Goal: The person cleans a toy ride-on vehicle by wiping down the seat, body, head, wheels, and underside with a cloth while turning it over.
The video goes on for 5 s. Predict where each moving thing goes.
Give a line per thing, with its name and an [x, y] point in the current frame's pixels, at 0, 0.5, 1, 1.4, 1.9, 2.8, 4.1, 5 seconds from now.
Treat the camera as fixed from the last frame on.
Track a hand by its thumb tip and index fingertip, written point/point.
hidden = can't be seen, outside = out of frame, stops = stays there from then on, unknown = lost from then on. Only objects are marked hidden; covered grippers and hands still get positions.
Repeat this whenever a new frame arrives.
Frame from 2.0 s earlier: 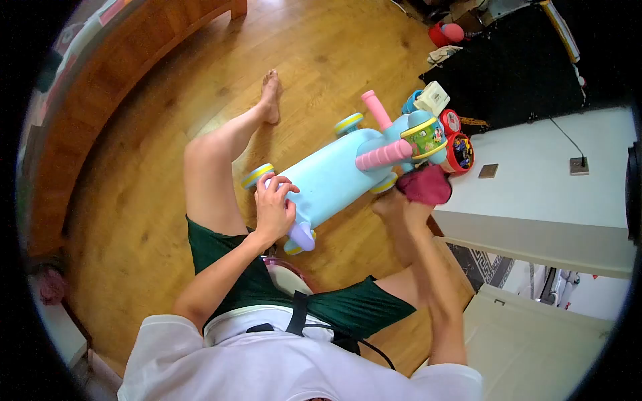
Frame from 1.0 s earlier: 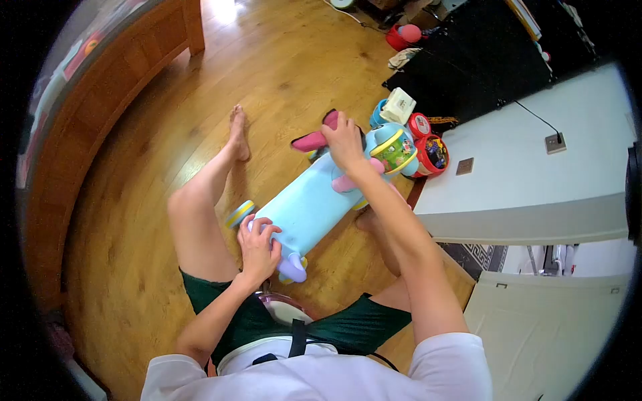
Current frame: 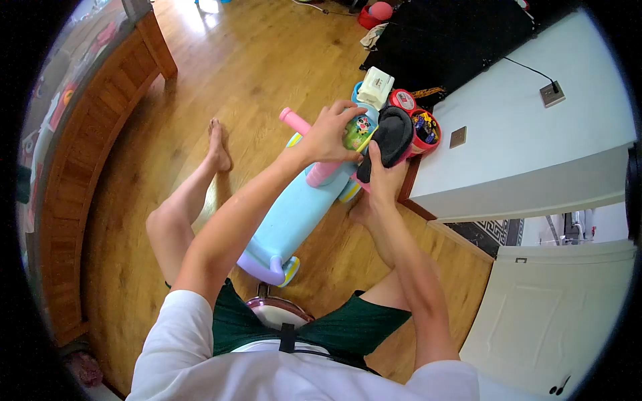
pink and dark gray cloth: [389, 140] [391, 135] [389, 127] [391, 136] [391, 130] [351, 92] [340, 96] [381, 142]
left hand: [357, 156]/[366, 110] [358, 156]/[367, 109] [355, 146]/[363, 99] [369, 131]/[362, 108] [347, 140]/[355, 96] [348, 127]/[343, 112] [345, 144]/[341, 110] [335, 149]/[332, 117]
right hand: [375, 142]/[390, 138] [369, 142]/[394, 138] [381, 121]/[388, 116] [364, 148]/[391, 137] [385, 127]/[397, 119] [361, 111]/[371, 90] [337, 98]/[341, 93] [384, 136]/[373, 139]

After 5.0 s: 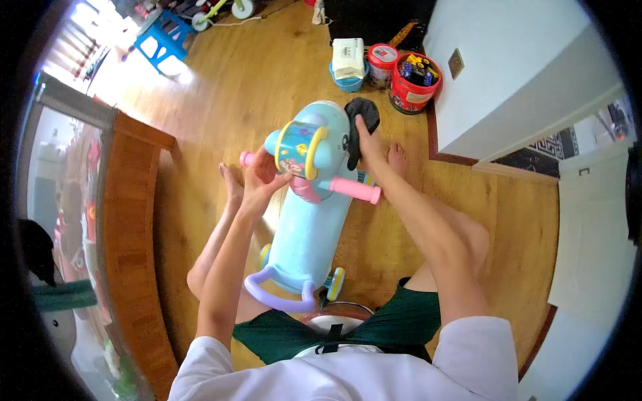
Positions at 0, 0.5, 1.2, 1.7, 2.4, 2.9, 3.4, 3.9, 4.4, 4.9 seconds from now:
light blue ride-on toy horse: [311, 206] [321, 206] [330, 203] [325, 221] [269, 273] [251, 302] [251, 269] [246, 281] [253, 297] [270, 283]
pink and dark gray cloth: [360, 122] [343, 106] [382, 130] [399, 189] [359, 275] [282, 354] [241, 321] [250, 304] [258, 362] [269, 345]
left hand: [292, 174]/[278, 141] [256, 155]/[262, 152] [244, 131]/[270, 127] [220, 213]/[232, 247] [240, 294]/[252, 305] [265, 311]/[269, 320] [274, 305]/[277, 303] [265, 308]/[266, 310] [263, 302]/[268, 312] [259, 293]/[265, 297]
right hand: [357, 116]/[353, 122] [339, 104]/[344, 107] [392, 105]/[374, 112] [416, 172]/[380, 158] [360, 282]/[351, 250] [293, 374]/[286, 347] [253, 330]/[245, 312] [263, 318]/[256, 302] [275, 371]/[266, 367] [308, 359]/[275, 349]

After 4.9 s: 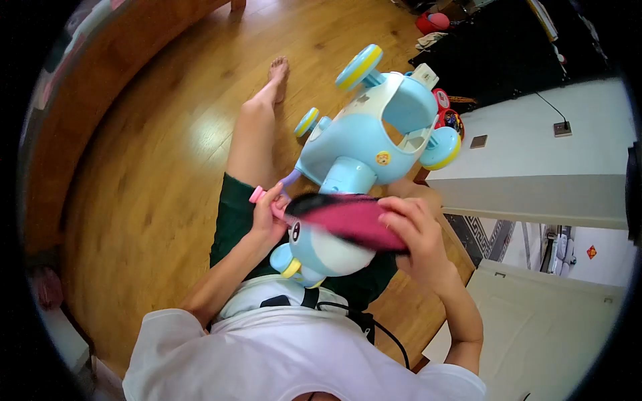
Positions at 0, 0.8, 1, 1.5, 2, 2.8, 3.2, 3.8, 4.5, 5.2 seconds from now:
light blue ride-on toy horse: [356, 170] [356, 158] [348, 158] [342, 160] [349, 159] stops
pink and dark gray cloth: [349, 221] [380, 79] [355, 100] [356, 113] [329, 38] [359, 57] [366, 55] [370, 60] [376, 63] [376, 64]
left hand: [280, 181]/[279, 190] [313, 193]/[297, 195] [309, 194]/[291, 200] [303, 200]/[291, 204] [306, 198]/[289, 205] [339, 64]/[349, 71] [336, 63]/[348, 68] [355, 83]/[354, 61] [370, 55]/[365, 57] [372, 45]/[352, 50]
right hand: [388, 245]/[384, 219] [391, 103]/[387, 92] [359, 115]/[357, 112] [352, 130]/[338, 125] [355, 68]/[344, 49] [353, 76]/[350, 52] [363, 43]/[360, 34] [374, 44]/[369, 36] [380, 42]/[374, 40] [379, 42]/[373, 41]

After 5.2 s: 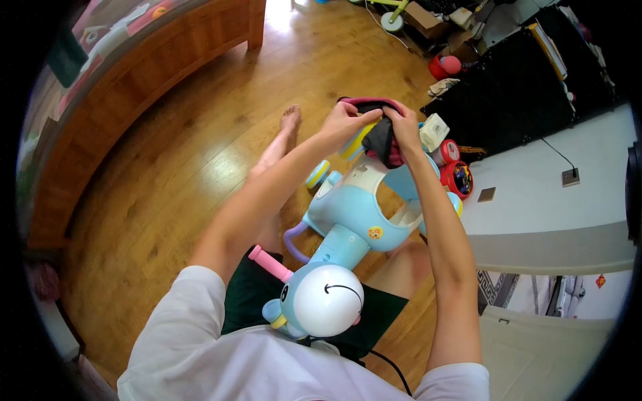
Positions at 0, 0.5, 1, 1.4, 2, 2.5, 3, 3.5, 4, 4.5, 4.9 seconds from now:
light blue ride-on toy horse: [351, 229] [351, 228] [351, 229] [349, 227] [342, 231] [326, 232] [337, 220] [352, 233] [362, 234] [371, 238] [362, 233]
pink and dark gray cloth: [381, 130] [375, 128] [376, 129] [414, 125] [357, 175] [338, 212] [336, 250] [371, 303] [363, 261] [419, 271] [394, 242]
left hand: [377, 111]/[357, 114] [339, 138]/[323, 133] [359, 133]/[331, 117] [318, 184]/[317, 177] [328, 219]/[331, 199] [307, 256]/[298, 264] [305, 258]/[293, 265] [307, 258]/[298, 262] [315, 260]/[305, 267] [313, 260]/[304, 264] [313, 260]/[305, 262]
right hand: [384, 107]/[378, 105] [381, 105]/[373, 103] [381, 107]/[374, 104] [436, 116]/[434, 107] [366, 189]/[354, 179] [339, 236]/[343, 237] [356, 272]/[330, 260] [365, 294]/[362, 281] [365, 275]/[359, 257] [416, 278]/[429, 257] [394, 250]/[401, 232]

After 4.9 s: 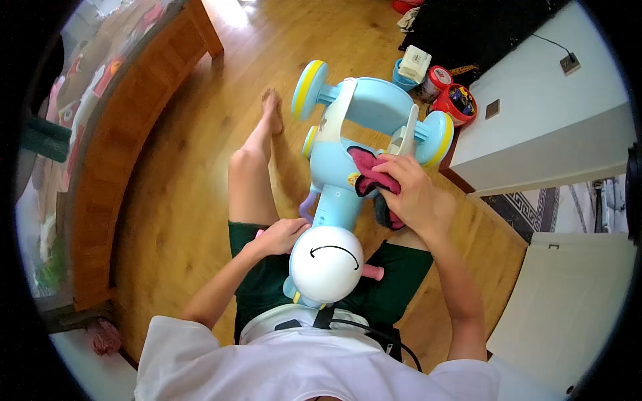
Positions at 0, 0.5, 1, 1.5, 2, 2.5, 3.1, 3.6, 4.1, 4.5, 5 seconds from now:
light blue ride-on toy horse: [343, 182] [340, 187] [344, 182] [335, 185] [339, 187] [350, 183] [353, 181] [348, 166] [348, 166] [351, 180] [351, 187]
pink and dark gray cloth: [375, 180] [355, 178] [376, 175] [331, 179] [325, 165] [380, 116] [429, 142] [405, 191] [433, 216] [489, 160] [452, 136]
left hand: [309, 227]/[305, 231] [311, 231]/[304, 233] [310, 232]/[305, 233] [310, 235]/[306, 235] [309, 233]/[304, 234] [310, 232]/[304, 234] [310, 228]/[311, 229] [392, 207]/[396, 176] [388, 196]/[391, 190] [427, 138]/[431, 118] [419, 140]/[418, 133]
right hand: [380, 190]/[378, 167] [352, 169]/[352, 151] [382, 172]/[378, 157] [319, 148]/[324, 130] [319, 157]/[318, 155] [376, 96]/[364, 80] [445, 119]/[442, 108] [437, 178]/[432, 152] [463, 213]/[461, 199] [501, 155]/[503, 150] [448, 117]/[458, 112]

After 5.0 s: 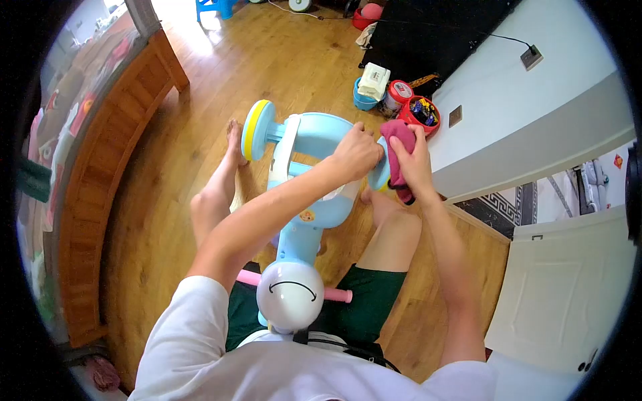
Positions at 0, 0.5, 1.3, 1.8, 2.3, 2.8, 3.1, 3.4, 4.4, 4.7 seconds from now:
light blue ride-on toy horse: [309, 216] [301, 217] [312, 218] [310, 219] [311, 217] [307, 216] [309, 218] [312, 217] [307, 225] [293, 222]
pink and dark gray cloth: [399, 155] [391, 175] [420, 179] [391, 159] [381, 176] [368, 230] [369, 225] [356, 196] [357, 202] [363, 161]
left hand: [367, 164]/[366, 157] [369, 163]/[369, 153] [369, 162]/[368, 158] [367, 161]/[367, 158] [366, 160]/[367, 156] [375, 156]/[379, 148] [337, 182]/[341, 171] [330, 221]/[325, 203] stops
right hand: [392, 138]/[404, 130] [381, 139]/[369, 141] [442, 156]/[428, 152] [383, 175]/[396, 155] [360, 210]/[360, 193] [369, 216]/[380, 199] [367, 221]/[381, 199] [346, 187]/[359, 165] [352, 176]/[358, 156] [359, 146]/[375, 109]

